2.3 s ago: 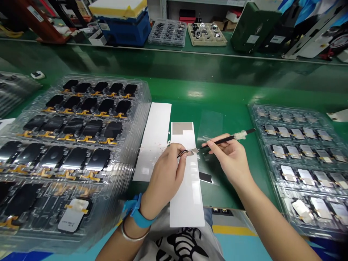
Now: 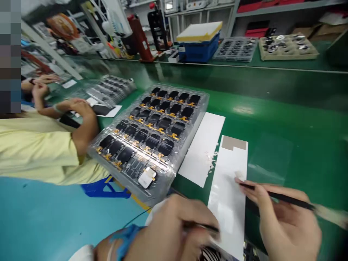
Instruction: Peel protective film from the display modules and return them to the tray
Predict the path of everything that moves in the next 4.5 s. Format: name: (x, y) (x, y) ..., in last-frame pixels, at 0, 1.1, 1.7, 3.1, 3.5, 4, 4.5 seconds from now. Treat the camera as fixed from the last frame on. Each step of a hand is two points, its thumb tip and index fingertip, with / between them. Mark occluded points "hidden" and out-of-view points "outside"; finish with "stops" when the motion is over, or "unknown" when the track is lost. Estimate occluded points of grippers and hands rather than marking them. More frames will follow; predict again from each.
black tweezers with tape wrap: (294, 202) (301, 160) (257, 193) (262, 176) (281, 161) (282, 159) (326, 214)
display module with orange flex cable: (200, 228) hidden (136, 167) stops
display module with orange flex cable: (126, 154) (140, 160) (225, 167) (224, 169) (227, 172) (237, 175) (238, 174)
small grey film piece: (239, 175) (240, 163) hidden hidden hidden (241, 163) (246, 174)
left hand: (200, 212)/(198, 210) (144, 164)/(154, 136) (233, 170)/(234, 170) (227, 169)/(224, 170) (230, 170)/(228, 173) (240, 178)/(243, 177) (235, 165)/(235, 166)
right hand: (255, 184)/(261, 186) (264, 154)/(259, 153) (239, 172)/(239, 171) (232, 169)/(232, 176) (273, 156)/(252, 162) (260, 154)/(260, 158) (294, 194)/(298, 197)

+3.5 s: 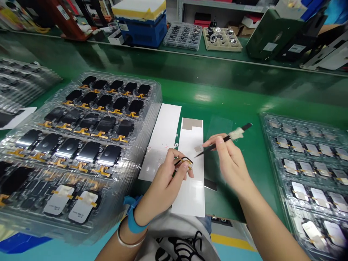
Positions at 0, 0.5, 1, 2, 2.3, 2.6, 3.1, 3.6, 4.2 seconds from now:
black tweezers with tape wrap: (223, 141) (225, 138) (251, 177) (250, 176) (247, 181) (246, 181) (232, 180) (227, 183) (228, 185)
display module with orange flex cable: (183, 163) (194, 163) (192, 163) (191, 166) (191, 164) (190, 166) (199, 169) (200, 163) (203, 160)
small grey film piece: hidden (197, 149) (198, 161) (204, 159) (198, 163) (198, 162) (210, 143) (206, 149) hidden
left hand: (186, 161)/(185, 164) (196, 164)/(200, 162) (188, 155)/(189, 156) (198, 161)/(193, 160) (193, 159)/(193, 158) (189, 158)/(190, 160) (200, 171)/(204, 171) (199, 166)/(202, 169) (201, 169)/(204, 163)
right hand: (217, 138)/(205, 147) (209, 137)/(211, 140) (232, 168)/(235, 169) (239, 166)/(241, 168) (230, 170)/(235, 170) (229, 172)/(233, 172) (214, 168)/(210, 160) (206, 169)/(209, 168) (207, 168)/(211, 166)

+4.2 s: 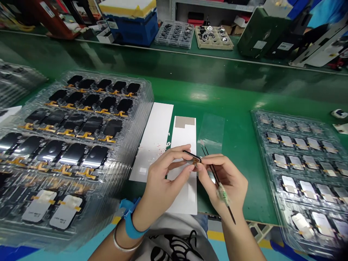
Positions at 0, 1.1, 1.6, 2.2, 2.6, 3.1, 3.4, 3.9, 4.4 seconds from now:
black tweezers with tape wrap: (217, 182) (215, 180) (217, 176) (216, 174) (254, 164) (225, 162) (222, 167) (219, 167) (219, 168)
display module with orange flex cable: (191, 157) (186, 163) (184, 166) (183, 170) (180, 164) (174, 159) stops
small grey film piece: hidden (195, 145) (188, 155) (194, 156) (199, 156) (183, 158) (178, 158) stops
left hand: (191, 166)/(194, 160) (189, 162)/(187, 158) (190, 165)/(190, 163) (192, 171)/(187, 167) (184, 158)/(182, 158) (177, 156)/(176, 156) (172, 156)/(175, 156) stops
right hand: (198, 166)/(200, 163) (195, 166)/(197, 166) (193, 167)/(195, 166) (190, 166)/(192, 167) (238, 159)/(241, 159) (210, 158)/(219, 159) (205, 160)/(215, 163) stops

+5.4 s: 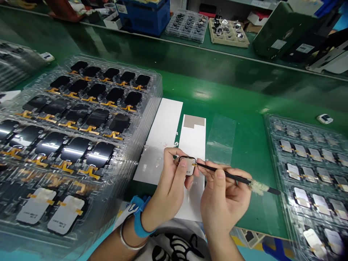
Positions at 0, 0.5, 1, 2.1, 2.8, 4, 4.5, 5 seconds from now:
black tweezers with tape wrap: (237, 178) (267, 189) (236, 141) hidden (263, 140) (211, 185) (207, 182) (208, 183)
display module with orange flex cable: (187, 165) (180, 165) outside (15, 190) stops
display module with orange flex cable: outside outside hidden outside hidden (183, 163) stops
left hand: (185, 159)/(187, 162) (192, 161)/(183, 161) outside outside (78, 251)/(82, 181) (188, 166)/(193, 164) (188, 164)/(192, 166) (186, 162)/(190, 161)
right hand: (219, 169)/(229, 172) (240, 174)/(258, 178) (215, 142)/(218, 140) unknown

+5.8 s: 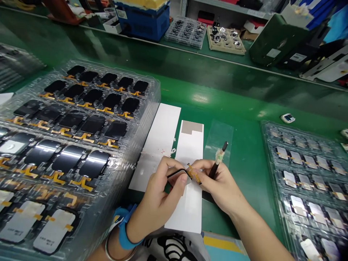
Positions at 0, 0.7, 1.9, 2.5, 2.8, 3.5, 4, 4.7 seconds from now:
black tweezers with tape wrap: (216, 165) (215, 174) (216, 168) (220, 125) (218, 126) (253, 182) (249, 187) (246, 186)
display module with orange flex cable: (178, 176) (178, 174) (179, 175) (187, 169) (187, 168) (182, 169) (186, 174) (185, 175)
left hand: (184, 174)/(182, 176) (182, 172)/(181, 172) (187, 179)/(184, 170) (189, 173)/(193, 167) (187, 172)/(192, 165) (184, 167)/(183, 167) (185, 168)/(189, 169) (184, 169)/(187, 170)
right hand: (189, 172)/(188, 180) (188, 171)/(184, 173) (188, 170)/(185, 175) (202, 123)/(208, 125) (200, 124)/(204, 127) (224, 172)/(234, 173) (218, 177)/(227, 178) (217, 176)/(224, 177)

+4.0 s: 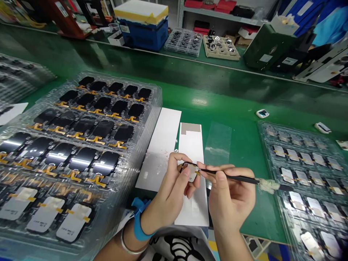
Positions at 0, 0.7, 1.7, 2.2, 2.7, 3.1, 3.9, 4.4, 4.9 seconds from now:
black tweezers with tape wrap: (245, 179) (242, 178) hidden hidden (244, 168) (220, 171) (195, 191) (216, 160) (217, 165)
display module with orange flex cable: (189, 171) (188, 172) outside outside outside outside hidden hidden hidden
display module with orange flex cable: hidden hidden hidden outside outside (185, 169) (182, 167) (182, 170) (182, 170)
left hand: (188, 165)/(191, 166) (186, 167)/(190, 167) outside outside (26, 223)/(24, 162) (187, 170)/(186, 171) (189, 168)/(193, 169) (187, 169)/(186, 171) (186, 167)/(186, 171)

